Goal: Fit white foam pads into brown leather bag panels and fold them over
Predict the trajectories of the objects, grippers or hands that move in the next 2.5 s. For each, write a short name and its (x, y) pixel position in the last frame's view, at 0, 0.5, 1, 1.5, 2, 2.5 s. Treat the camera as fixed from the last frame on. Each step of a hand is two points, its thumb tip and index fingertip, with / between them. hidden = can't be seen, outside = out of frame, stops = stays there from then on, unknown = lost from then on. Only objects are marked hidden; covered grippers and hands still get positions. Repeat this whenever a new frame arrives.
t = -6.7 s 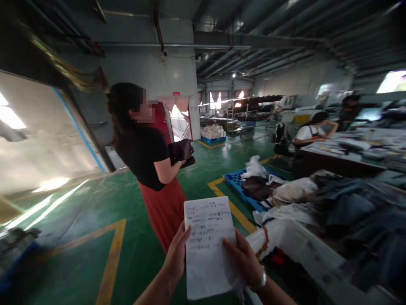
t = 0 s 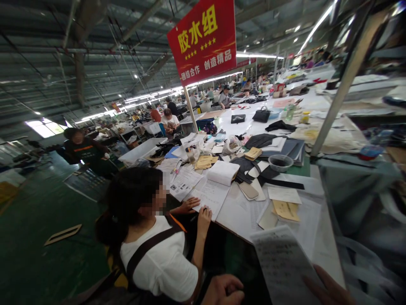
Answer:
white handwritten notepad: hidden (291, 259) (272, 250) (254, 228) (251, 226) (250, 225)
left hand: (241, 296)/(243, 290) (248, 236)/(251, 237) (259, 250)/(252, 237) (241, 233)/(238, 224) (252, 239)/(247, 227) (250, 239)/(249, 229)

